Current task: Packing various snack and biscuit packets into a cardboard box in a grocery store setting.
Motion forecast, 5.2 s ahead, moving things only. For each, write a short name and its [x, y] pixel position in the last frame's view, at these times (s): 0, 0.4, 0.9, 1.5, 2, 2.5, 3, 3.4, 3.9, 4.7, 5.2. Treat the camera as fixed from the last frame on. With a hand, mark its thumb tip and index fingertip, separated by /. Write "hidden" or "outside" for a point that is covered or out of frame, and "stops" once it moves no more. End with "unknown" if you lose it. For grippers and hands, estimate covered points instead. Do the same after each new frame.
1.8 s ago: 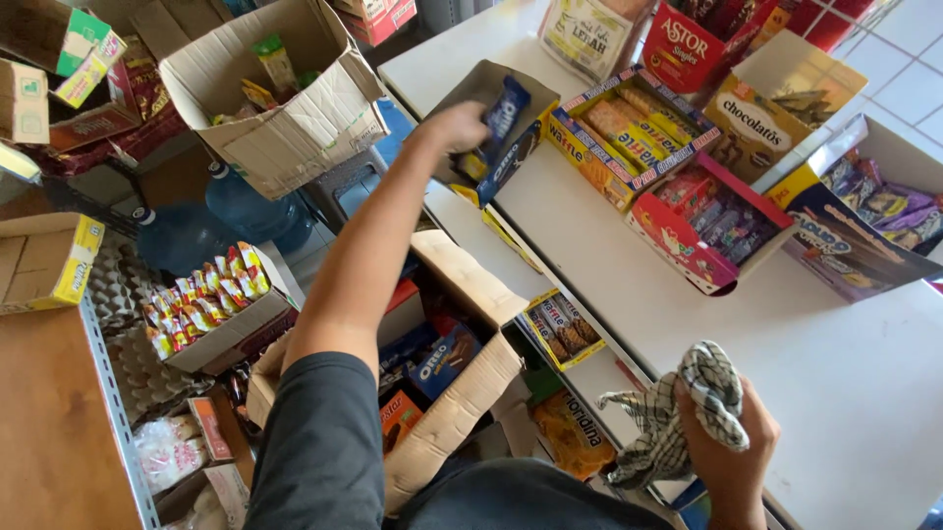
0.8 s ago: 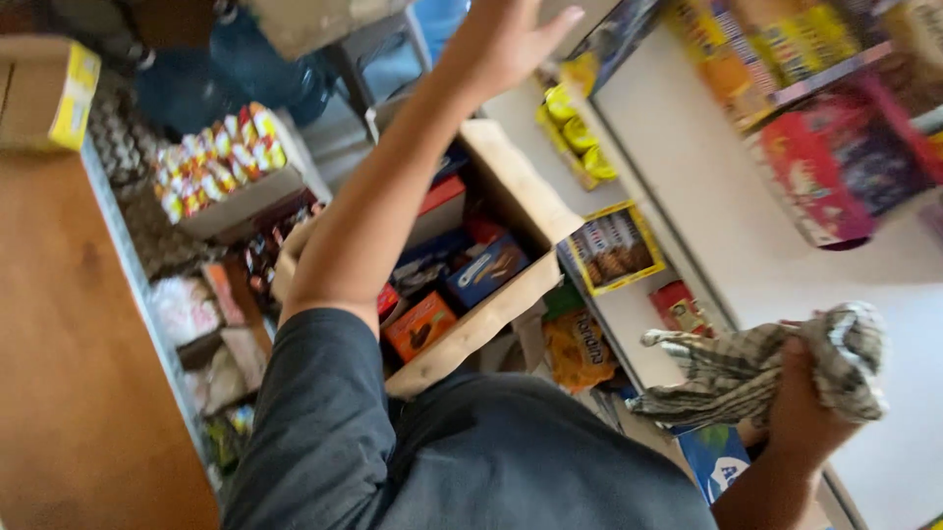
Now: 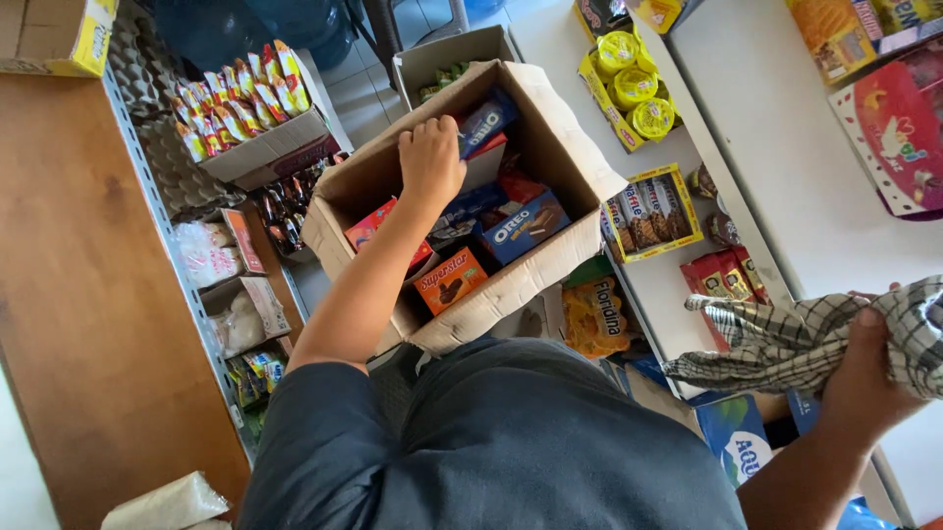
checkered cloth: [810, 342] [813, 342] [814, 339] [621, 301] [674, 257] [569, 263] [679, 309] [621, 278] [580, 300] [867, 333] [859, 323]
blue Oreo packet: [477, 127] [471, 125] [466, 127] [625, 247] [560, 249] [550, 215] [623, 253] [563, 211] [539, 207] outside outside
left hand: [461, 165]/[446, 137] [453, 178]/[442, 128] [443, 155]/[445, 130] [567, 313]/[579, 251] [546, 275]/[577, 210] [495, 216]/[543, 193] [545, 226]/[580, 209] [557, 235]/[565, 223] [497, 195]/[525, 160] outside outside
right hand: [869, 315]/[899, 302] [864, 306]/[895, 291] [908, 310]/[924, 292] [616, 237]/[604, 225] [649, 224]/[653, 206] [512, 327]/[508, 259] [691, 286]/[725, 255] [598, 264]/[613, 222] [577, 296]/[579, 254] [923, 306]/[938, 302] [903, 275]/[938, 266]

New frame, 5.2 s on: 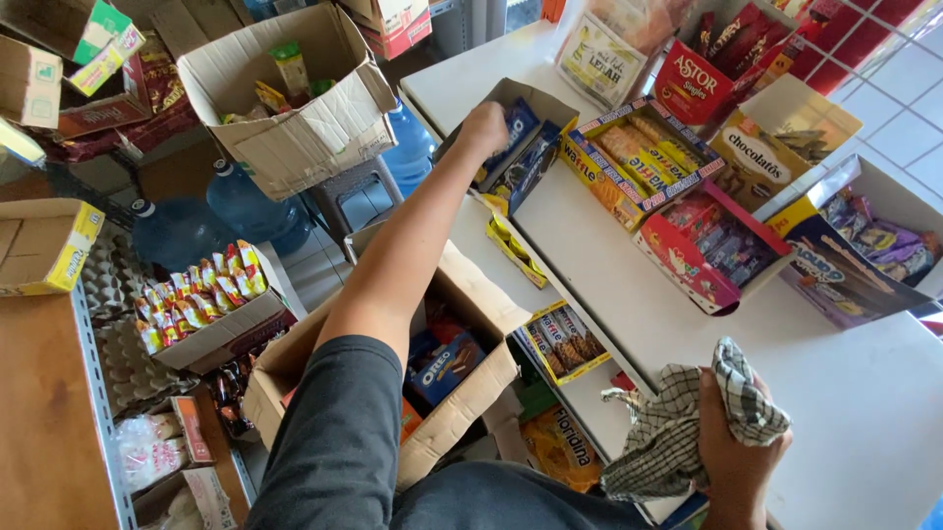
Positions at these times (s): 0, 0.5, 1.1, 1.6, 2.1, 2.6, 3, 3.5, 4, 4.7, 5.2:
checkered cloth: [693, 420] [690, 413] [685, 420] [681, 430] [683, 435] [671, 437] [675, 430] [573, 389] [435, 383] [459, 378] [482, 389]
blue Oreo packet: [369, 368] [369, 368] [369, 368] [369, 368] [369, 368] [415, 335] [419, 342] [428, 362] [411, 318] [427, 385] [418, 354]
left hand: [499, 131]/[499, 127] [496, 142]/[502, 130] [516, 137]/[515, 125] [505, 120]/[514, 96] [349, 329]/[355, 315] [406, 338]/[393, 337] [394, 348]/[395, 344] [408, 396]/[428, 345] [367, 350]/[420, 341] [449, 388]/[431, 353] [421, 364]/[421, 334]
right hand: [708, 374]/[733, 363] [703, 368]/[726, 357] [704, 371]/[724, 363] [702, 379]/[716, 373] [718, 391]/[726, 385] [720, 389]/[719, 385] [719, 390]/[719, 382] [558, 366]/[567, 338] [403, 446]/[362, 422] [443, 392]/[441, 351] [447, 414]/[456, 377]

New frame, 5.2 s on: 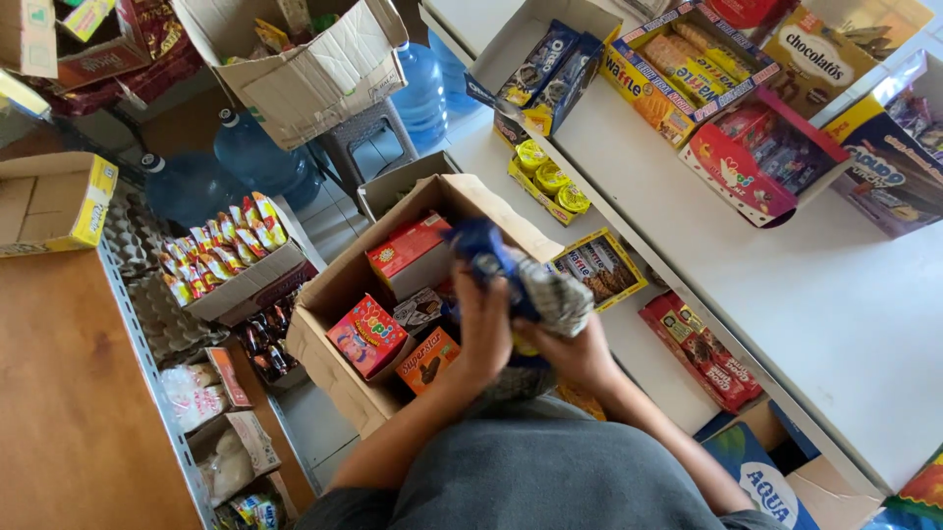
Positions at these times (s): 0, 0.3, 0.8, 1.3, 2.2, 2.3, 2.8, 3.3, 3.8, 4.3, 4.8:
checkered cloth: [553, 302] [600, 327] [744, 326] [752, 313] [747, 314] [749, 312] [752, 312] [754, 310] [758, 313] [761, 310] [765, 308]
blue Oreo packet: [489, 268] [515, 238] [542, 57] [548, 40] [548, 40] [547, 38] [543, 24] [543, 25] [552, 27] [564, 15] [564, 15]
left hand: [489, 280]/[485, 253] [519, 246]/[512, 216] [538, 37]/[536, 37] [550, 75]/[533, 11] [531, 61]/[527, 9] [542, 54]/[541, 24] [578, 71]/[552, 40] [573, 80]/[568, 56] [558, 57]/[551, 31] [515, 59]/[520, 44] [512, 89]/[501, 31]
right hand: [519, 327]/[524, 293] [592, 319]/[606, 283] [755, 298]/[778, 290] [760, 286]/[781, 278] [759, 289]/[785, 276] [759, 289]/[783, 274] [762, 288]/[786, 274] [764, 288]/[788, 276] [768, 289]/[796, 275] stops

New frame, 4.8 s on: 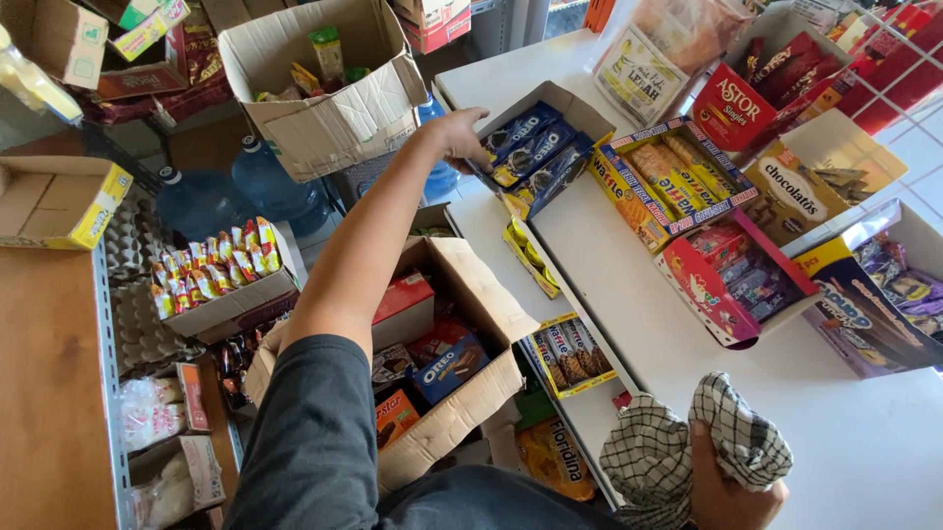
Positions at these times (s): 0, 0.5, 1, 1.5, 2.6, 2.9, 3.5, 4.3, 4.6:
checkered cloth: [690, 445] [688, 443] [687, 444] [692, 444] [692, 439] [690, 438] [695, 437] [682, 456] [567, 409]
left hand: [487, 171]/[487, 114] [500, 187]/[496, 125] [523, 196]/[527, 164] [505, 185]/[499, 177] [560, 177]/[549, 136] [566, 163]/[556, 120] [583, 166]/[567, 125] [389, 321]/[414, 274] [377, 340]/[373, 312]
right hand: [699, 424]/[727, 414] [698, 424]/[726, 412] [699, 423]/[726, 416] [703, 426]/[726, 416] [702, 419]/[729, 407] [702, 419]/[729, 407] [705, 421]/[731, 411] [726, 442]/[741, 434] [582, 397]/[596, 387]

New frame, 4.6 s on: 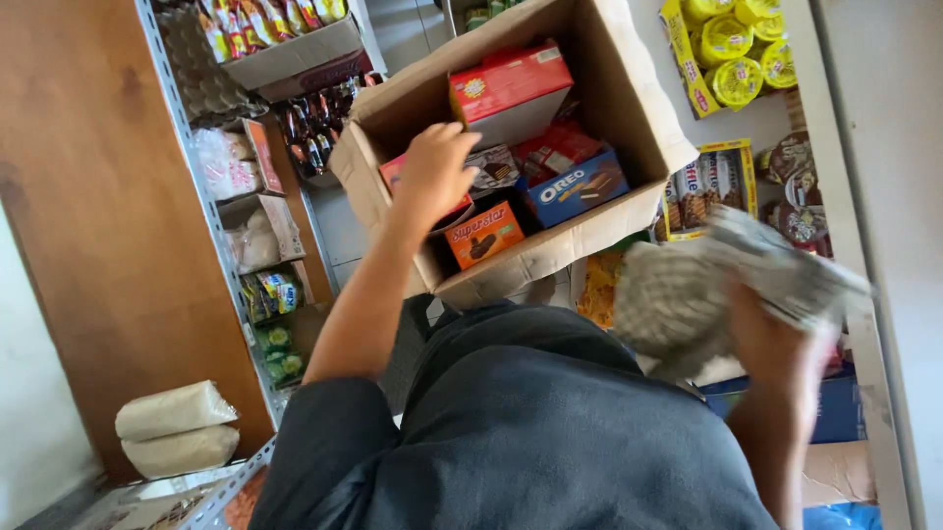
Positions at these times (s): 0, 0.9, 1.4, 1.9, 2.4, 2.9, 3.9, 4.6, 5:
checkered cloth: [722, 287] [730, 272] [626, 221] [667, 210] [681, 206] [610, 186] [614, 181] [569, 160] [591, 144]
red snack display box: [511, 96] [515, 100] [513, 143] [489, 70] [505, 109] [509, 105] [486, 99] [470, 154] [517, 208]
bunch of red snack packets: hidden hidden [501, 106] hidden hidden hidden hidden [444, 99] [444, 99]
left hand: [478, 170]/[477, 131] [480, 139]/[478, 86] [484, 199]/[501, 146] [461, 113]/[445, 59] [443, 79]/[431, 51] [425, 80]/[431, 47] [453, 139]/[426, 108] [476, 230]/[443, 151] [435, 271]/[453, 207]
right hand: [753, 277]/[773, 268] [738, 263]/[748, 251] [633, 221]/[635, 184] [673, 197]/[681, 182] [685, 193]/[695, 177] [596, 146]/[602, 154] [622, 148]/[627, 129] [521, 111]/[531, 78] [585, 213]/[557, 109]

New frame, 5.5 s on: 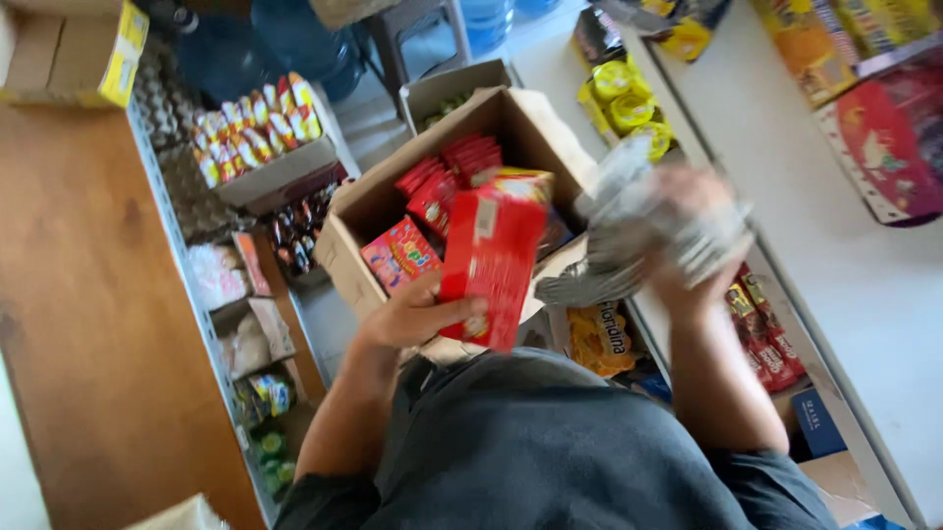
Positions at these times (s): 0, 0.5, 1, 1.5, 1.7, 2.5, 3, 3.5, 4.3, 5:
checkered cloth: [648, 228] [591, 252] [581, 207] [562, 264] [546, 272] [511, 250] [446, 309] [416, 319] [551, 178] [689, 153]
red snack display box: [494, 262] [510, 220] [498, 248] [465, 214] [440, 207] [457, 237] [375, 287] [391, 266] [434, 219] [573, 203]
left hand: [478, 322]/[492, 298] [500, 314]/[510, 305] [481, 329]/[510, 318] [414, 258]/[398, 228] [375, 256]/[379, 227] [455, 294]/[389, 218] [381, 357]/[287, 308] [382, 346]/[264, 314] [367, 275]/[315, 240] [474, 249]/[440, 200]
right hand: [617, 223]/[627, 194] [611, 212]/[608, 170] [568, 211]/[554, 163] [547, 249]/[560, 203] [528, 269]/[534, 235] [463, 230]/[446, 212] [410, 373]/[382, 343] [447, 341]/[414, 295] [531, 174]/[534, 165] [641, 156]/[627, 150]

